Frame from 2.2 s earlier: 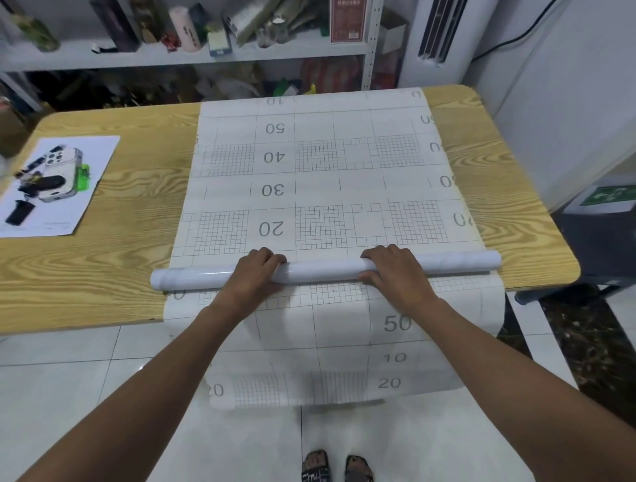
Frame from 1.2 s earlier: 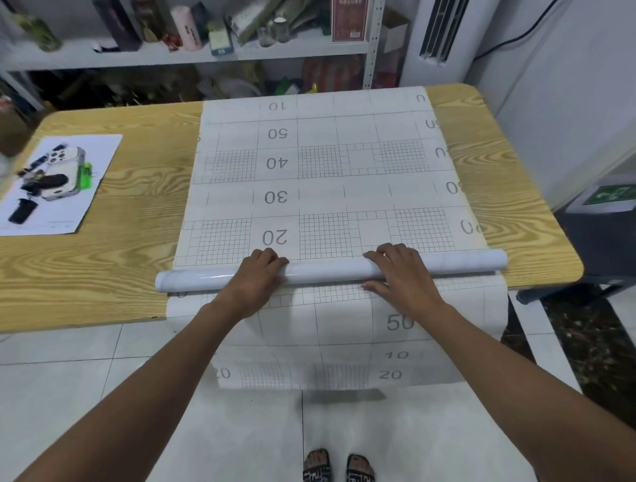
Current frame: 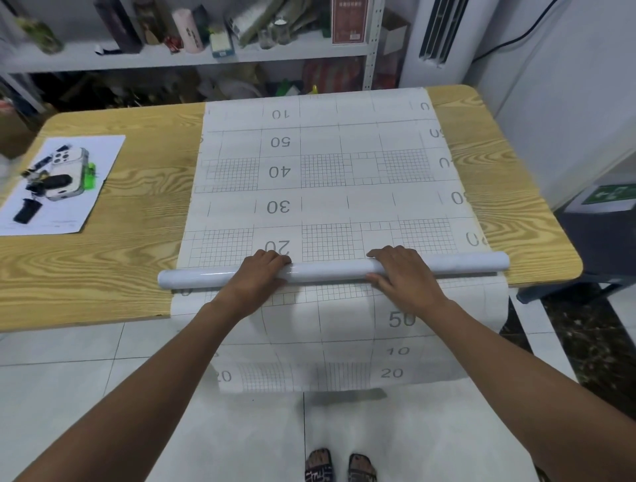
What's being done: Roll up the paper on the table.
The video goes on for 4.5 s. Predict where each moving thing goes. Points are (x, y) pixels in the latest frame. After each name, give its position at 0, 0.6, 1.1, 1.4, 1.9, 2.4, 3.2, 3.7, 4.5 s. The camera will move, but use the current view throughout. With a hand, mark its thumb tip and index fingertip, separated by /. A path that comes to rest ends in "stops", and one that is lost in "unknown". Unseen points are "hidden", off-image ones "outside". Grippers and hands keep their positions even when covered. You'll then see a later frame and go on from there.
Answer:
left hand: (280, 280)/(285, 262) (281, 274)/(289, 265) (292, 294)/(291, 259) (286, 299)/(291, 267) (285, 295)/(289, 267) (286, 288)/(289, 268) (293, 293)/(292, 263) (289, 296)/(290, 267) (286, 293)/(288, 268)
right hand: (367, 274)/(371, 257) (364, 290)/(372, 261) (364, 282)/(371, 262) (366, 281)/(371, 254) (368, 275)/(376, 265) (368, 278)/(375, 266) (368, 282)/(372, 258) (366, 272)/(375, 266) (366, 278)/(376, 264)

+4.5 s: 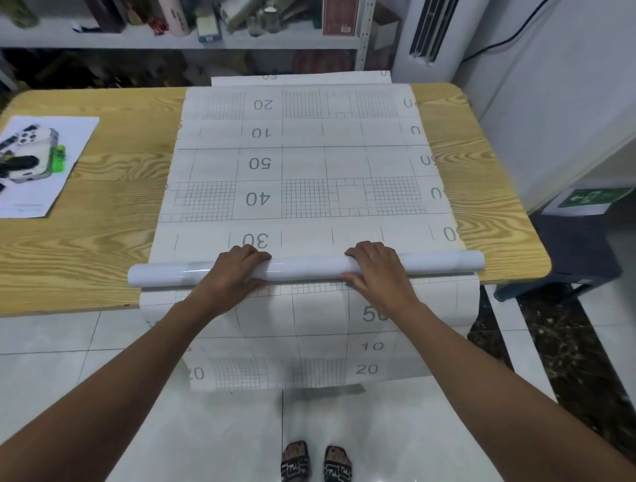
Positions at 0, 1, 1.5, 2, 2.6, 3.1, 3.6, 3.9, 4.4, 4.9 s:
left hand: (260, 285)/(264, 260) (263, 291)/(266, 258) (262, 275)/(266, 255) (261, 271)/(266, 254) (263, 294)/(267, 257) (259, 293)/(263, 266) (263, 285)/(268, 262) (265, 277)/(267, 253) (265, 271)/(266, 251) (265, 295)/(270, 260)

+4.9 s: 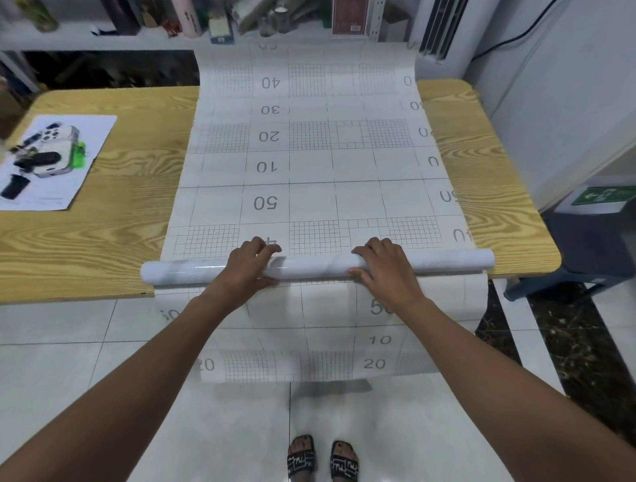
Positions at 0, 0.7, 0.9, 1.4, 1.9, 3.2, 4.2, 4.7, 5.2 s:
left hand: (274, 286)/(279, 252) (270, 280)/(272, 257) (269, 280)/(271, 258) (271, 269)/(271, 249) (278, 280)/(277, 254) (275, 276)/(278, 250) (272, 267)/(277, 244) (271, 286)/(271, 254) (264, 276)/(267, 254)
right hand: (353, 267)/(359, 254) (350, 263)/(358, 253) (344, 269)/(353, 251) (339, 278)/(351, 253) (341, 275)/(353, 253) (347, 259)/(353, 247) (342, 275)/(354, 251) (345, 270)/(354, 255) (348, 257)/(355, 250)

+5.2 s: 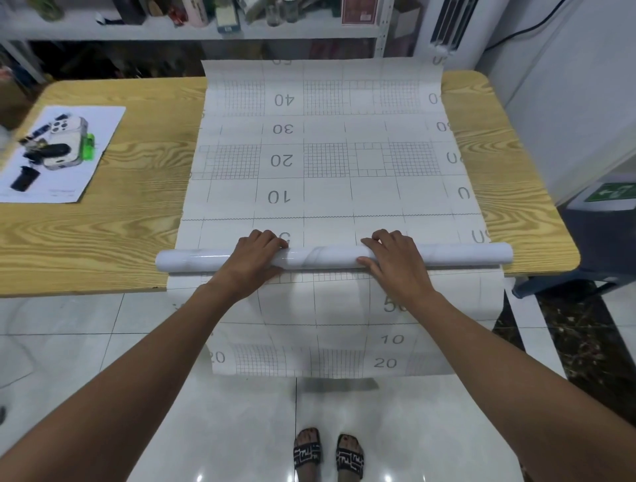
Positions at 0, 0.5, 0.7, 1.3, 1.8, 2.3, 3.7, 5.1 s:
left hand: (277, 271)/(280, 250) (282, 261)/(287, 239) (282, 260)/(287, 239) (284, 260)/(286, 245) (285, 279)/(288, 245) (284, 277)/(289, 246) (292, 267)/(292, 247) (285, 282)/(291, 251)
right hand: (363, 254)/(368, 246) (363, 257)/(369, 243) (362, 259)/(370, 244) (355, 269)/(366, 247) (354, 258)/(364, 247) (356, 251)/(364, 249) (359, 260)/(368, 241) (359, 260)/(366, 250)

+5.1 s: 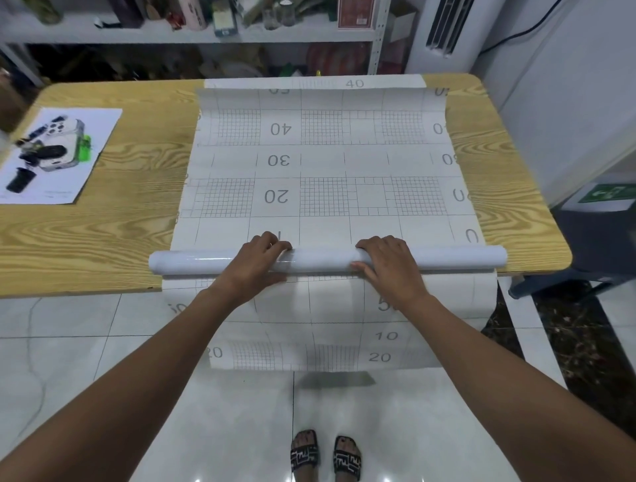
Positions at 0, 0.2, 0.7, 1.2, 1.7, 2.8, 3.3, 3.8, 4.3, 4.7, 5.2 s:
left hand: (281, 282)/(286, 251) (282, 279)/(285, 251) (283, 276)/(286, 251) (285, 270)/(286, 252) (283, 264)/(286, 239) (281, 279)/(285, 253) (282, 273)/(288, 247) (286, 265)/(287, 247) (291, 276)/(290, 245) (283, 285)/(285, 256) (286, 271)/(287, 248)
right hand: (353, 259)/(361, 249) (355, 257)/(363, 253) (357, 257)/(361, 247) (347, 268)/(358, 248) (348, 276)/(359, 251) (352, 263)/(363, 253) (356, 256)/(363, 250) (350, 270)/(363, 250) (356, 266)/(365, 252) (357, 263)/(366, 252) (359, 259)/(366, 246)

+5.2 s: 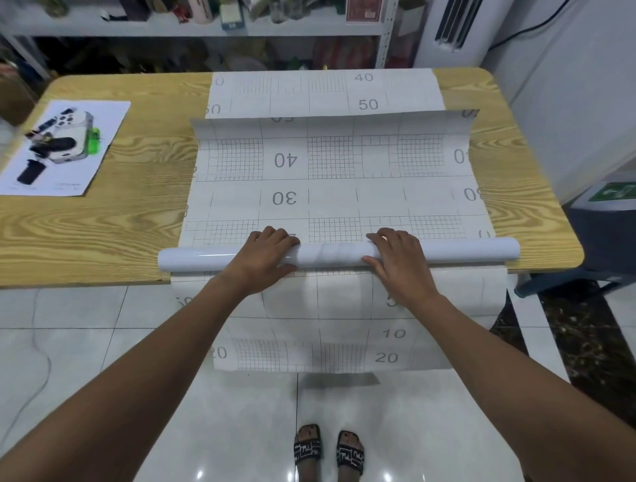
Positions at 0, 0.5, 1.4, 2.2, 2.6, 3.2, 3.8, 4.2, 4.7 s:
left hand: (294, 265)/(295, 242) (297, 259)/(301, 236) (292, 278)/(294, 249) (285, 261)/(291, 241) (288, 255)/(289, 236) (291, 272)/(292, 239) (288, 272)/(289, 246) (283, 270)/(288, 239) (287, 262)/(288, 242)
right hand: (368, 254)/(374, 241) (362, 264)/(376, 246) (364, 258)/(376, 247) (362, 251)/(373, 244) (356, 263)/(374, 240) (363, 263)/(374, 242) (364, 253)/(372, 246) (366, 254)/(374, 244) (359, 265)/(370, 239)

